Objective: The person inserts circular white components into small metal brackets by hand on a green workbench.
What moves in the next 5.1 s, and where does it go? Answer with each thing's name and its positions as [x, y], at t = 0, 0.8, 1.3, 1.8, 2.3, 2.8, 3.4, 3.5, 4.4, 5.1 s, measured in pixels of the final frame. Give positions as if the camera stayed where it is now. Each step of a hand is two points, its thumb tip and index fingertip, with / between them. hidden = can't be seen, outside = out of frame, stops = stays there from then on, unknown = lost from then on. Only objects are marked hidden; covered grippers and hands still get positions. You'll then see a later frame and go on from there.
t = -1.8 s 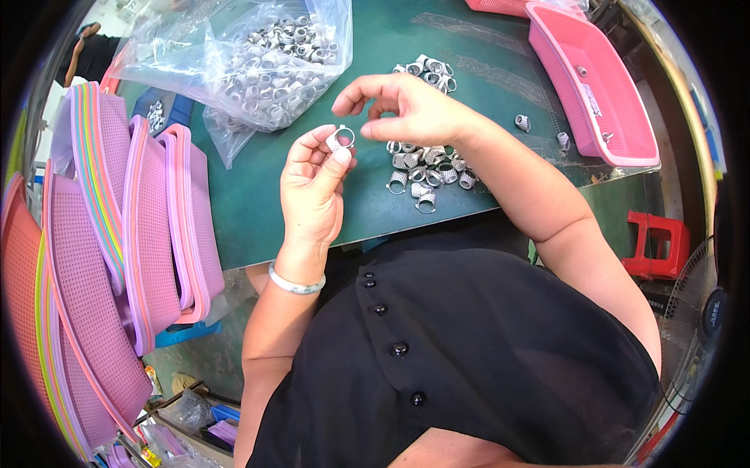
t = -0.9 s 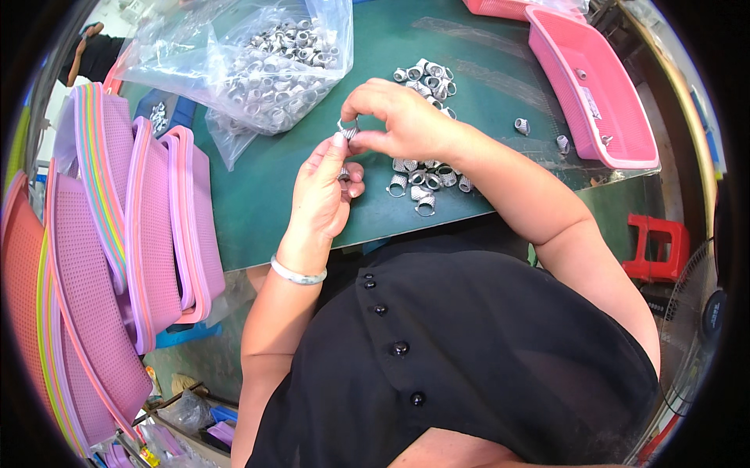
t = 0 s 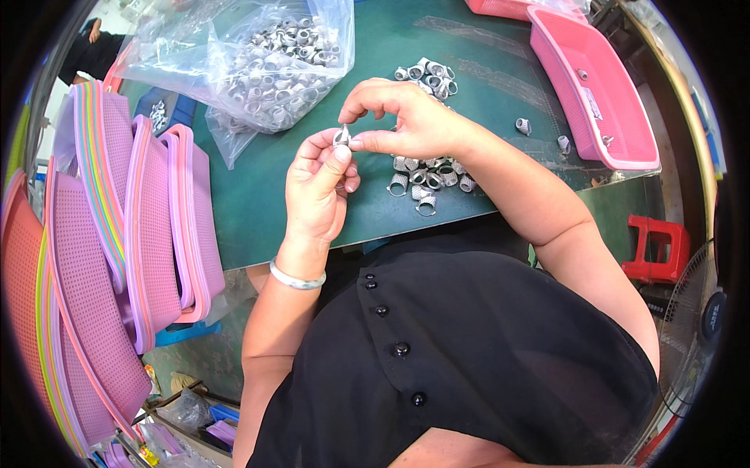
silver metal thimble-shaped bracket: [341, 185] [334, 178] [343, 181] [345, 183] [342, 192] [345, 186] hidden hidden [353, 195] [349, 197]
silver metal thimble-shaped bracket: [342, 138] [331, 150] [349, 165] [351, 169] [346, 175] [346, 174] [326, 158] [327, 158] [356, 182] [352, 181]
silver metal thimble-shaped bracket: hidden hidden [403, 99] [351, 141] [352, 137] [350, 139] [349, 140] [349, 140] [361, 139] [353, 139]
left hand: [341, 148]/[340, 135] [335, 158]/[326, 140] [336, 155]/[349, 144] [340, 137]/[355, 143] [338, 144]/[353, 143] [346, 148]/[348, 135] [354, 153]/[337, 130] [355, 154]/[338, 130] [348, 143]/[371, 145] [339, 146]/[368, 144]
right hand: [357, 146]/[350, 123] [393, 86]/[381, 79] [414, 102]/[409, 94] [369, 142]/[351, 126] [369, 144]/[355, 129] [368, 147]/[361, 130] [370, 151]/[350, 128] [370, 151]/[350, 128] [366, 128]/[368, 133] [367, 122]/[369, 134]

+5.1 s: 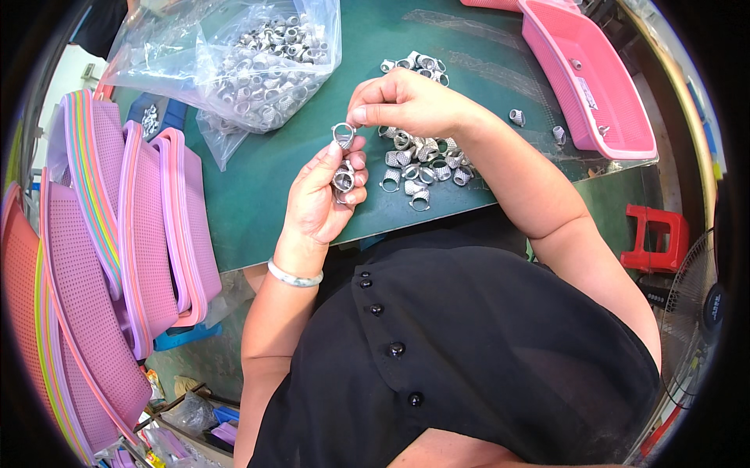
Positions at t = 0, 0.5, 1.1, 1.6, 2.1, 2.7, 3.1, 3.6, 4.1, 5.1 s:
silver metal thimble-shaped bracket: [343, 178] [321, 163] [320, 163] [293, 146] hidden hidden hidden hidden hidden hidden
silver metal thimble-shaped bracket: [343, 136] [343, 137] [343, 137] [319, 119] hidden hidden hidden hidden hidden hidden
silver metal thimble-shaped bracket: hidden hidden hidden [386, 131] [386, 131] [384, 134] [362, 130] [345, 136] [343, 140] [334, 150]
left hand: [330, 143]/[359, 140] [347, 153]/[338, 135] [349, 149]/[337, 131] [326, 126]/[312, 107] [221, 1]/outside [346, 147]/[348, 144] [349, 140]/[358, 141] [330, 142]/[350, 139] [347, 152]/[332, 133] [340, 148]/[328, 138]
right hand: [356, 118]/[359, 130] [359, 147]/[345, 129] [364, 148]/[342, 128] [367, 111]/[357, 99] [396, 126]/[387, 123] [386, 132]/[389, 127] [364, 133]/[367, 126] [362, 123]/[349, 122] [360, 147]/[343, 129] [375, 116]/[362, 107]

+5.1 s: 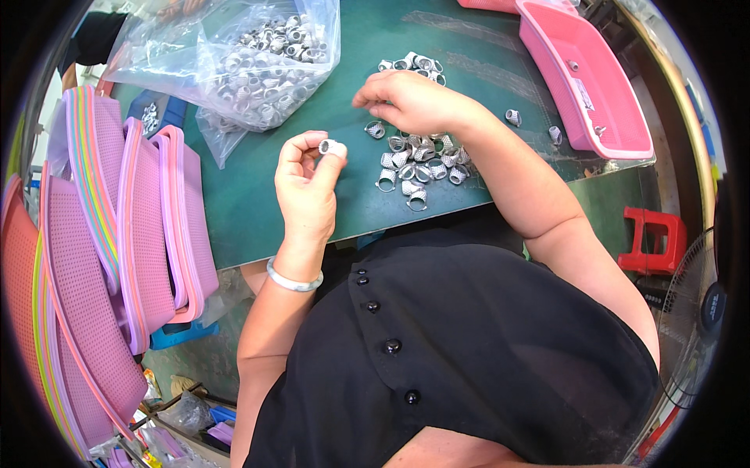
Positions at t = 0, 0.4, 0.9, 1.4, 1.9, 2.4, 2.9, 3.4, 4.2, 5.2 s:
silver metal thimble-shaped bracket: [332, 149] [339, 178] [351, 178] [347, 176] [326, 164] [336, 171] [340, 176] [342, 193] [335, 192] [338, 187]
silver metal thimble-shaped bracket: [375, 129] [375, 130] [355, 136] [346, 134] [343, 137] [336, 137] [337, 165] [341, 180] [333, 178] hidden
silver metal thimble-shaped bracket: hidden hidden hidden hidden hidden hidden [392, 117] [355, 138] [344, 139] [342, 136]
left hand: [338, 147]/[326, 137] [340, 150]/[344, 144] [348, 140]/[363, 140] [335, 143]/[353, 140] [350, 152]/[333, 135] [328, 146]/[324, 134] [320, 142]/[338, 141] [338, 139]/[355, 141] [328, 144]/[345, 135] [345, 151]/[332, 127]
right hand: [373, 116]/[360, 107] [380, 137]/[378, 121] [355, 129]/[357, 125] [356, 122]/[347, 121] unknown

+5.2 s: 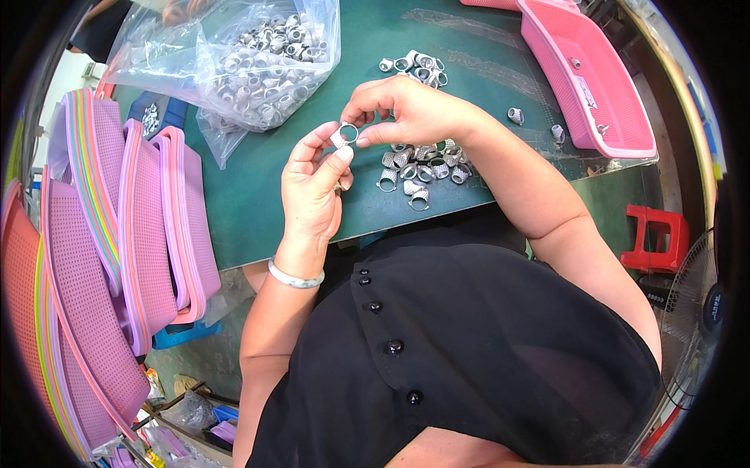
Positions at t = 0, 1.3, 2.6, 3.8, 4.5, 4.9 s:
silver metal thimble-shaped bracket: [343, 136] hidden [333, 170] [320, 158] [314, 162] [309, 159]
silver metal thimble-shaped bracket: [388, 179] [385, 179] [341, 141] [342, 138] [339, 139] [333, 142]
left hand: [346, 150]/[333, 126] [383, 176]/[381, 165] [326, 144]/[335, 141] [338, 149]/[332, 135] [347, 155]/[329, 131] [335, 144]/[323, 130]
right hand: [364, 145]/[350, 126] [378, 145]/[363, 136] [355, 146]/[345, 128] [354, 138]/[353, 128] [359, 147]/[341, 128] [362, 133]/[342, 116]

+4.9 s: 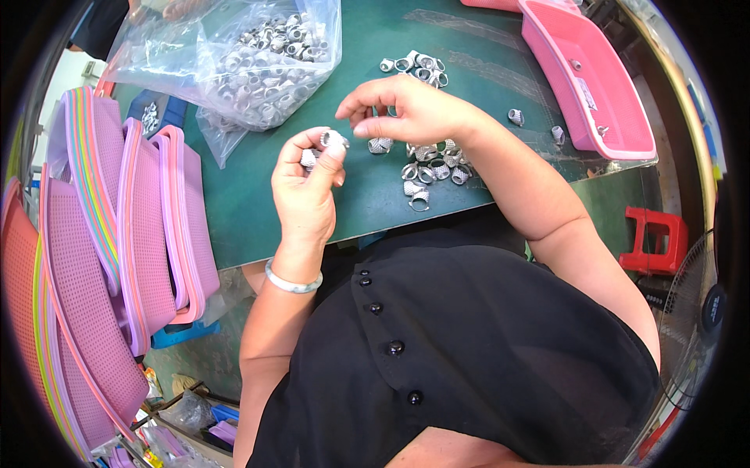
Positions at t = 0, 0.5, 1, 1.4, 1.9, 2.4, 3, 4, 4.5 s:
silver metal thimble-shaped bracket: hidden [385, 140] [364, 133] [351, 143] [346, 144] [349, 145] [332, 175] [343, 175] [341, 171]
silver metal thimble-shaped bracket: hidden hidden hidden hidden hidden hidden [382, 124] [351, 141] [350, 143]
left hand: [336, 143]/[324, 130] outside [338, 124]/[347, 127] [341, 146]/[342, 137] [352, 156]/[336, 131] [358, 155]/[341, 127] [330, 148]/[337, 140] [338, 144]/[343, 137] [340, 142]/[340, 135]
right hand: [363, 133]/[343, 116] [402, 134]/[390, 126] [382, 138]/[373, 127] [368, 145]/[352, 127] [364, 152]/[362, 136] [365, 148]/[358, 148] [384, 126]/[383, 117] [366, 149]/[352, 134] [364, 145]/[351, 135]

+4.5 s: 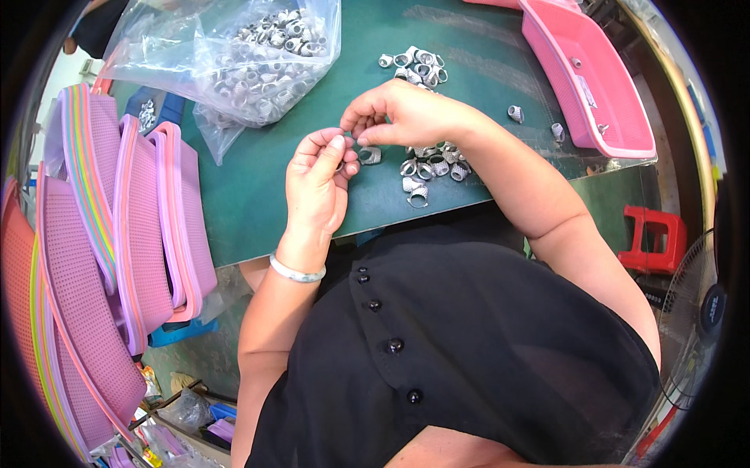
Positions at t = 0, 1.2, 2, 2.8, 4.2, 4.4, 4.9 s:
silver metal thimble-shaped bracket: [348, 139] [345, 158] [323, 148] hidden hidden hidden hidden
silver metal thimble-shaped bracket: [369, 154] [348, 137] [341, 136] hidden hidden hidden hidden
silver metal thimble-shaped bracket: hidden hidden hidden [391, 100] [344, 121] [343, 123] [337, 126]
left hand: [338, 138]/[338, 131] [333, 136]/[346, 140] [336, 150]/[330, 125] [223, 4]/outside [330, 127]/[342, 118] [324, 126]/[338, 121] [323, 132]/[338, 124]
right hand: [362, 141]/[349, 131] [362, 140]/[340, 124] [362, 122]/[342, 106] [405, 97]/[388, 85] [359, 131]/[345, 117] [359, 129]/[342, 115] [395, 60]/[386, 41]

